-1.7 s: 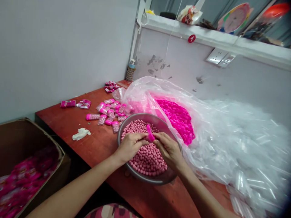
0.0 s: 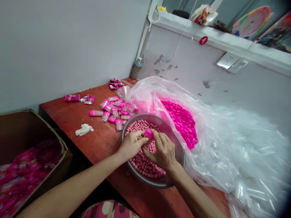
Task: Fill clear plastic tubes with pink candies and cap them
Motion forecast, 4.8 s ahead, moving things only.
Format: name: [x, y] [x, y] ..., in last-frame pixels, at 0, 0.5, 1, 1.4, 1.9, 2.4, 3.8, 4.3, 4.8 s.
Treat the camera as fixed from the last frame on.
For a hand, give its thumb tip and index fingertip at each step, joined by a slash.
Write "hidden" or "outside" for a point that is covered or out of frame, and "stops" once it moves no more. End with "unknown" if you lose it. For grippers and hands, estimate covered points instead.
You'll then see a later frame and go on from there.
clear plastic tube: hidden hidden [244, 213] [233, 217] outside outside outside outside outside
right hand: [147, 146]/[152, 130] [182, 171]/[193, 155] [240, 217]/outside outside/[234, 217] outside outside outside outside outside/[217, 215]

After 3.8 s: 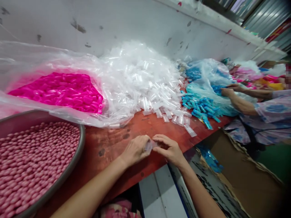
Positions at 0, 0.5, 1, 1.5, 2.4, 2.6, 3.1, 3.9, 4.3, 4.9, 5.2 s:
clear plastic tube: [150, 146] [136, 147] [125, 158] [85, 164] outside outside outside [19, 155] [4, 157] outside outside
left hand: [148, 148]/[149, 144] [141, 156]/[135, 136] unknown
right hand: [157, 146]/[155, 139] [141, 153]/[140, 139] [130, 164]/[122, 145] unknown

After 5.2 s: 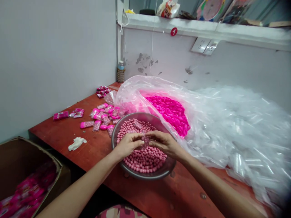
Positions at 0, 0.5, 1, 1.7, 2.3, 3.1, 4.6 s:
pink cap: hidden hidden hidden hidden [146, 131] [146, 142] hidden
left hand: [146, 142]/[150, 138] [145, 142]/[146, 138] [144, 136]/[144, 133] [145, 138]/[145, 134] [145, 140]/[149, 135] [144, 143]/[147, 147] [125, 125]/[127, 118]
right hand: [150, 143]/[146, 134] [151, 149]/[152, 147] [178, 120]/[175, 120] [165, 111]/[162, 111] [150, 139]/[144, 134] [148, 145]/[137, 133] [136, 128]/[138, 126]

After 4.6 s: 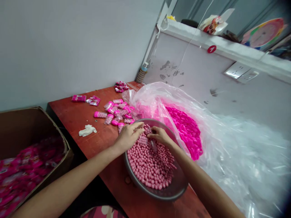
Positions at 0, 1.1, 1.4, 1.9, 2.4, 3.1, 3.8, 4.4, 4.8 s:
clear plastic tube: [153, 144] [161, 150] [160, 149] [156, 145] [157, 144] [159, 146] [150, 151] [156, 145] [151, 142]
pink cap: hidden hidden hidden hidden hidden [167, 139] [156, 149] [162, 143] [155, 138]
left hand: [144, 130]/[145, 123] [163, 152]/[164, 150] [160, 149]/[162, 145] [159, 144]/[158, 140] [157, 144]/[156, 139] [159, 149]/[163, 145] [153, 153]/[155, 157] [156, 146]/[160, 145] [154, 143]/[156, 141]
right hand: [148, 134]/[150, 133] [168, 159]/[167, 157] [190, 141]/[186, 140] [188, 130]/[185, 129] [178, 126]/[177, 126] [171, 149]/[166, 141] [160, 157]/[155, 152] [162, 150]/[160, 137] [151, 148]/[157, 133]

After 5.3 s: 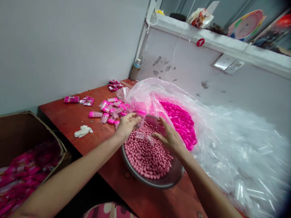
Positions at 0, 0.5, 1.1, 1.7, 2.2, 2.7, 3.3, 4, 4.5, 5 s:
clear plastic tube: [151, 140] [140, 134] [151, 135] [159, 139] [158, 138] [155, 136] [154, 140] [152, 138] [153, 144] [151, 139]
left hand: [142, 117]/[141, 116] [132, 114]/[132, 109] [151, 136]/[155, 134] [156, 140]/[156, 135] [155, 138]/[155, 135] [154, 135]/[156, 131] [155, 141]/[160, 138] [152, 137]/[157, 131] [155, 143]/[161, 137] [152, 137]/[157, 131]
right hand: [151, 136]/[157, 118] [139, 137]/[138, 133] [154, 140]/[152, 132] [176, 140]/[172, 136] [173, 120]/[175, 122] [158, 136]/[154, 128] [161, 142]/[159, 134] [163, 146]/[161, 134] [162, 141]/[154, 139] [158, 134]/[152, 133]

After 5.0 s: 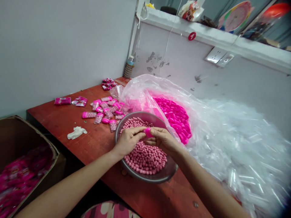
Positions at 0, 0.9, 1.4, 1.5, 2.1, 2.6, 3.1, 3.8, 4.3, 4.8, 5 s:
clear plastic tube: hidden [132, 138] [144, 131] [146, 133] [151, 138] [146, 136] [148, 135] [145, 130] [148, 135] [145, 141] [145, 139]
pink cap: hidden hidden hidden hidden hidden hidden hidden [147, 140] [161, 133] [150, 140] [150, 136]
left hand: [146, 133]/[150, 127] [132, 120]/[136, 117] [144, 135]/[146, 131] [145, 136]/[149, 132] [149, 137]/[150, 134] [148, 135]/[148, 134] [148, 134]/[149, 131] [147, 131]/[148, 129] [149, 135]/[152, 131] [149, 140]/[154, 137] [149, 138]/[154, 136]
right hand: [151, 130]/[145, 129] [132, 141]/[129, 141] [145, 136]/[145, 128] [149, 138]/[148, 128] [154, 145]/[153, 142] [170, 114]/[172, 115] [179, 114]/[177, 109] [151, 134]/[149, 130] [159, 133]/[157, 126] [151, 144]/[149, 140] [150, 140]/[148, 135]

